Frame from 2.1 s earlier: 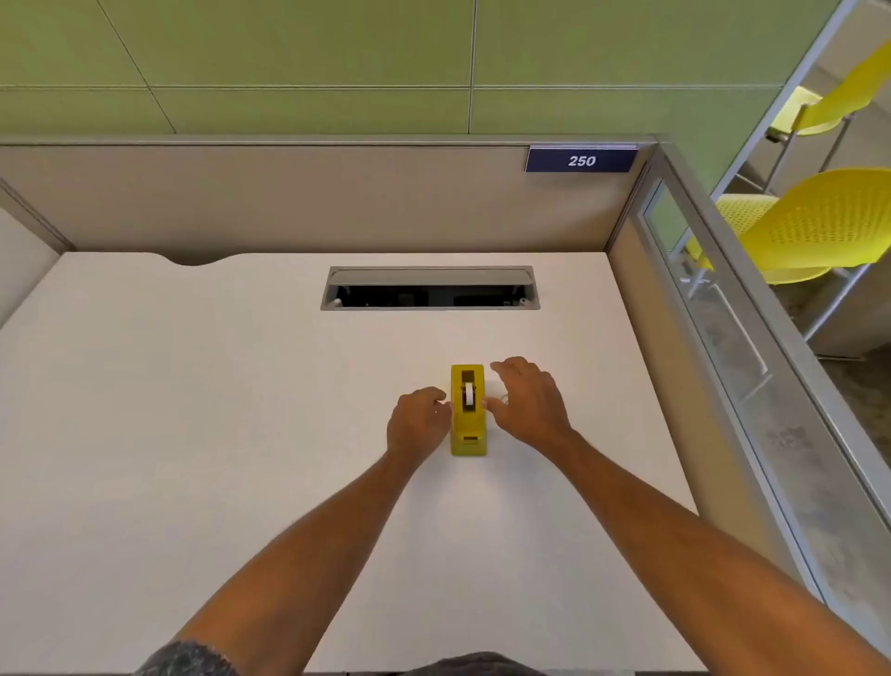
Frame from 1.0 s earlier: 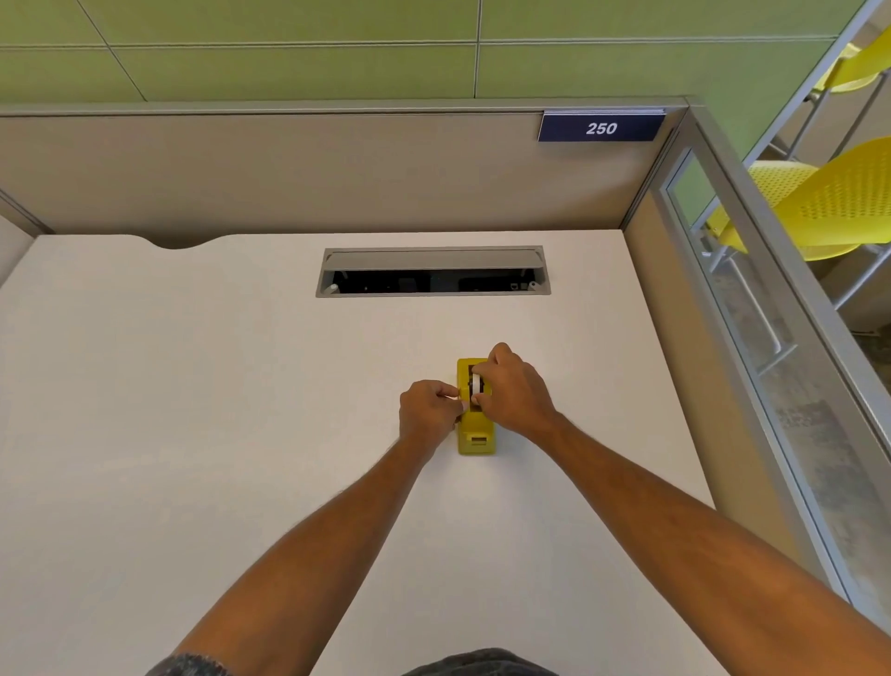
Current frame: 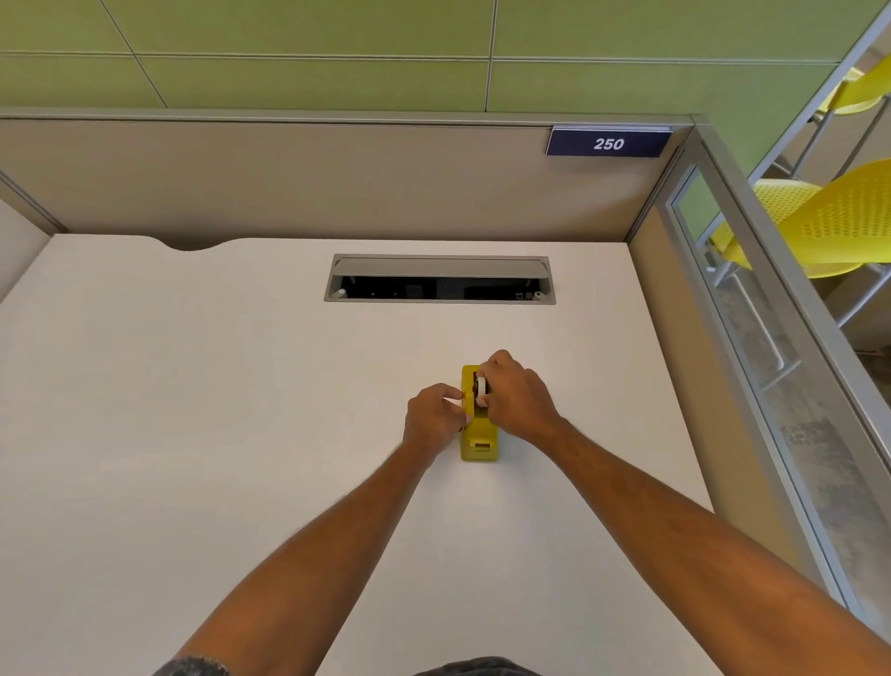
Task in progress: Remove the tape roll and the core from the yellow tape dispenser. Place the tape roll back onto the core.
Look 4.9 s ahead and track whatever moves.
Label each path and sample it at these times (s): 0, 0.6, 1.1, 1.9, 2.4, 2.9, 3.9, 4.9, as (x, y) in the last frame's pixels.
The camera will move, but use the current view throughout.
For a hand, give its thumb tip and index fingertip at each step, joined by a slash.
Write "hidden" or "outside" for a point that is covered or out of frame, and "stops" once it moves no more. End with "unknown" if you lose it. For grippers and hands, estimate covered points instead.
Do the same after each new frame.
white tape roll: (482, 387) (480, 380) (449, 400) (357, 425) stops
black dispenser core: (479, 387) (482, 380) (458, 400) (458, 420) (461, 422) (532, 414) (596, 433) (541, 418)
left hand: (467, 419)/(459, 402) (466, 383)/(473, 385) (448, 400)/(455, 401) (359, 436)/(353, 418) (369, 433)/(343, 404) (468, 394)/(461, 370) (530, 402)/(530, 392) (526, 438)/(537, 390)
right hand: (484, 401)/(486, 379) (484, 395)/(478, 380) (465, 411)/(454, 390) (465, 435)/(456, 414) (465, 436)/(457, 414) (534, 426)/(534, 408) (597, 442)/(598, 427) (547, 428)/(546, 411)

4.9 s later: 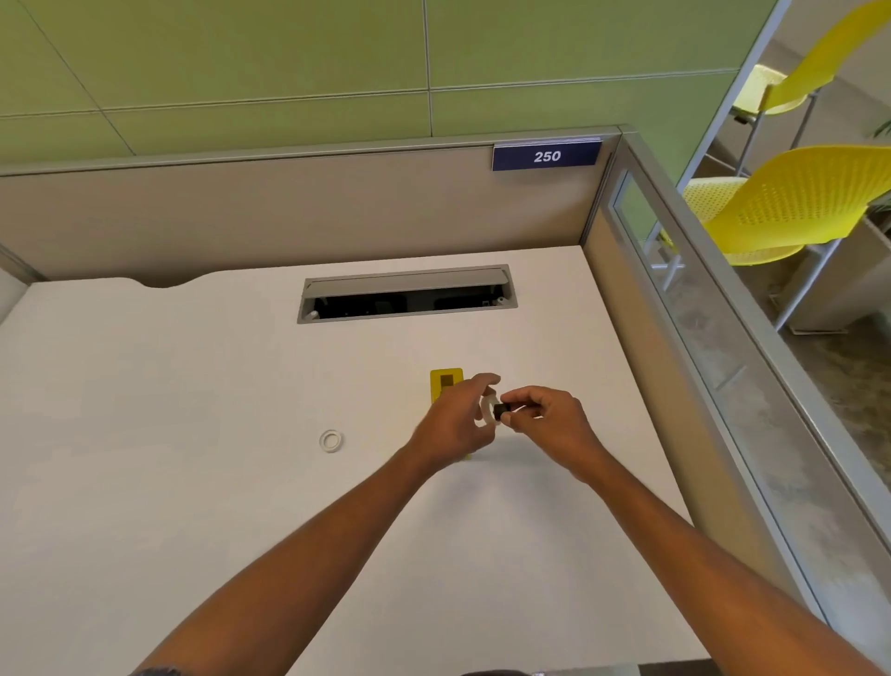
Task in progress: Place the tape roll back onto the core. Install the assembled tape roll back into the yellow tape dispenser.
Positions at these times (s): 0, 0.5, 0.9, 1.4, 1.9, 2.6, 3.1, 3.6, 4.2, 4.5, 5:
black dispenser core: (501, 410) (472, 407) (461, 400) (449, 397) (445, 393) (447, 387) (448, 391) (447, 393) (449, 398) (450, 400) hidden
cream translucent tape roll: (489, 407) (466, 410) (457, 402) (446, 396) (444, 392) (446, 386) (447, 390) stops
left hand: (488, 429)/(495, 384) (469, 423)/(469, 379) (460, 423)/(449, 387) (446, 405)/(442, 379) (437, 409)/(438, 379) (433, 403)/(442, 374) (436, 401)/(441, 378) (434, 404)/(442, 378) (435, 403)/(436, 380) (442, 402)/(441, 382) (447, 397)/(447, 392)
right hand: (506, 418)/(504, 402) (475, 421)/(473, 401) (466, 410)/(465, 393) (456, 405)/(455, 387) (451, 401)/(451, 383) (457, 396)/(452, 377) (457, 395)/(450, 376) (458, 395)/(452, 381) (456, 400)/(458, 385) (451, 415)/(456, 397) (448, 409)/(457, 399)

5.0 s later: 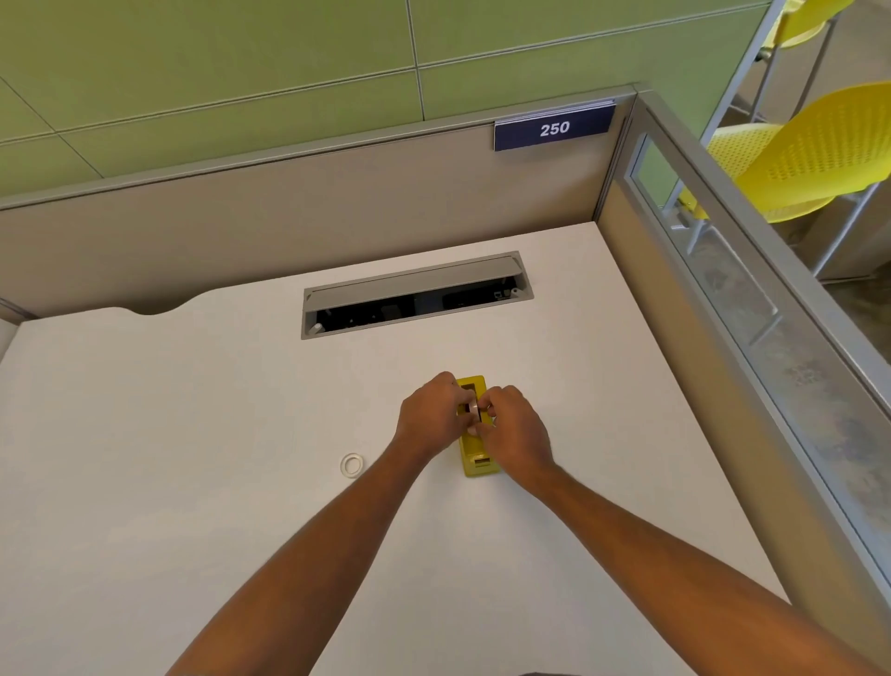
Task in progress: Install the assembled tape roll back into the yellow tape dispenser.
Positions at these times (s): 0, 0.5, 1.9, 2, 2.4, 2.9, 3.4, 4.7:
right hand: (474, 423)/(483, 411) (472, 406)/(482, 413) stops

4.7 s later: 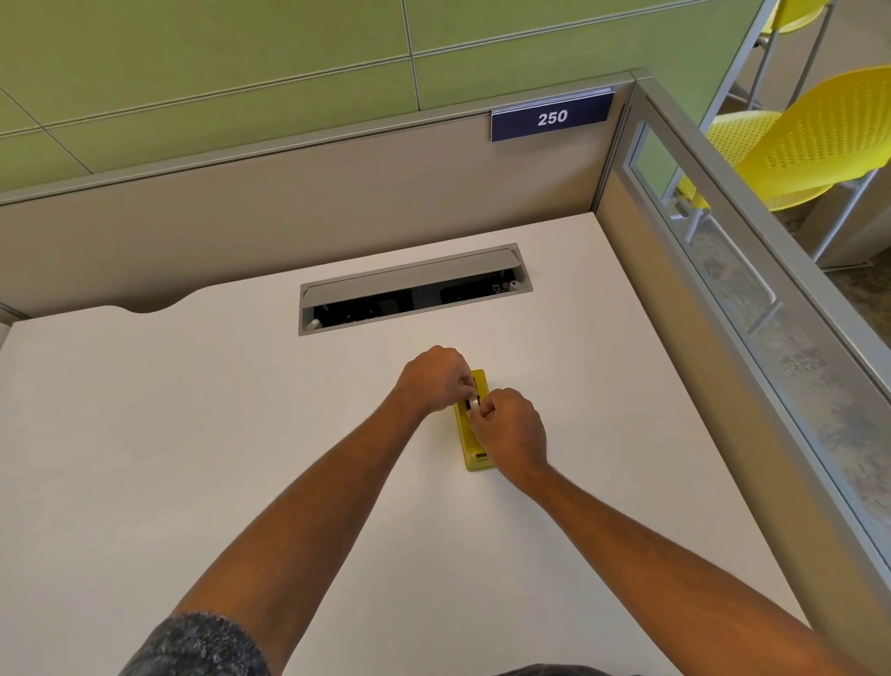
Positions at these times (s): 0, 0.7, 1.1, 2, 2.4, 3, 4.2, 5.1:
left hand: (475, 388)/(466, 386) (468, 393)/(475, 397) (469, 404)/(456, 412) (476, 411)/(481, 412) (475, 416)/(481, 413) (482, 412)/(478, 416) (474, 412)/(475, 413) (466, 429)/(478, 411)

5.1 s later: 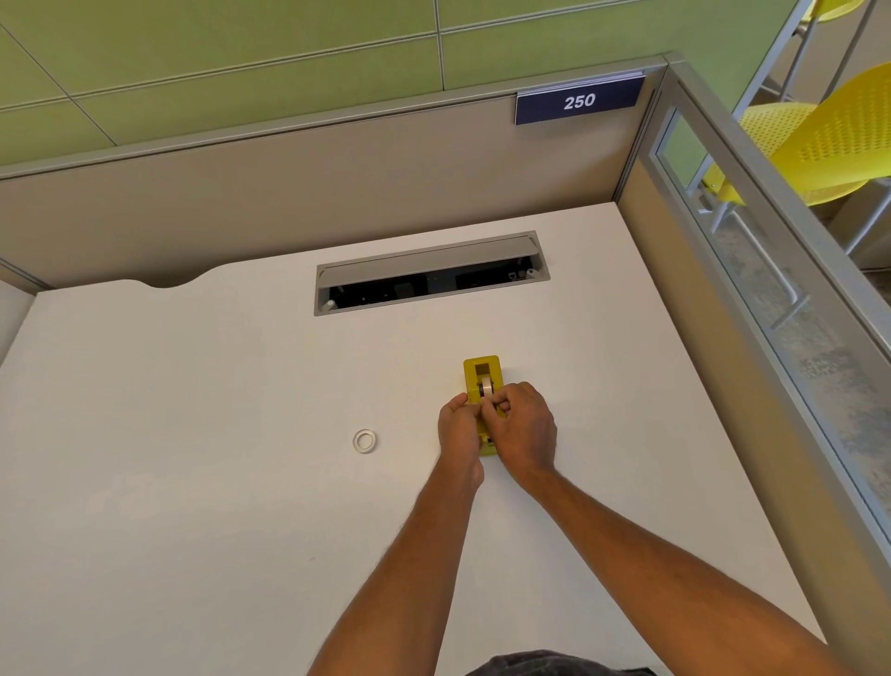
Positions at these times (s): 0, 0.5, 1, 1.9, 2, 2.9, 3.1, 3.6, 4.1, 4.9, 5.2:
black dispenser core: hidden hidden hidden (479, 371) (477, 373) (494, 383) (493, 380) (483, 380) (487, 385) stops
left hand: (479, 414)/(491, 397) (477, 406)/(492, 400) (470, 395)/(488, 394) (469, 384)/(470, 362) (470, 386)/(467, 360) (490, 396)/(483, 384) (488, 392)/(481, 382) (476, 385)/(485, 366) (471, 396)/(479, 373) (470, 387)/(479, 374) (471, 387)/(476, 376)
right hand: (485, 396)/(495, 404) (485, 387)/(491, 396) (485, 387)/(493, 396) (481, 380)/(494, 384) (480, 385)/(495, 385) (503, 375)/(498, 366) (493, 381)/(490, 364) (490, 384)/(489, 364) (503, 389)/(490, 371) (509, 376)/(491, 371) (508, 383)/(490, 373)

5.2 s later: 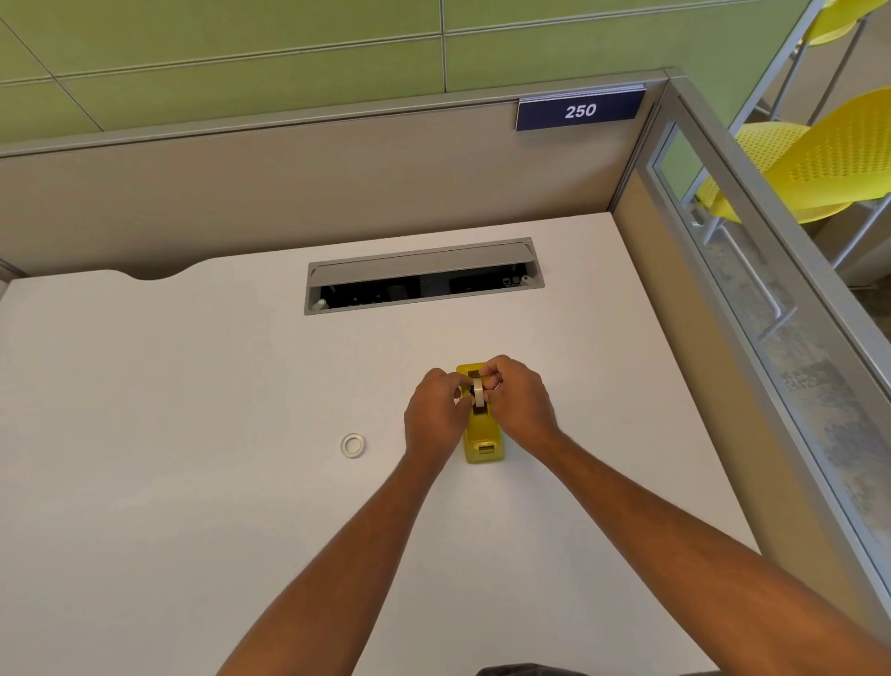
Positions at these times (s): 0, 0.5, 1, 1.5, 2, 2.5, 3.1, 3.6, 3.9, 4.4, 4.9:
left hand: (464, 394)/(468, 382) (475, 394)/(474, 381) (476, 390)/(475, 389) (475, 387)/(475, 394) (473, 381)/(473, 389) (480, 386)/(478, 386) (479, 388)/(477, 387) (475, 384)/(473, 389) (476, 381)/(474, 387) (482, 390)/(477, 387) (478, 384)/(475, 390)
right hand: (501, 391)/(483, 380) (498, 397)/(493, 396) (475, 399)/(485, 414) stops

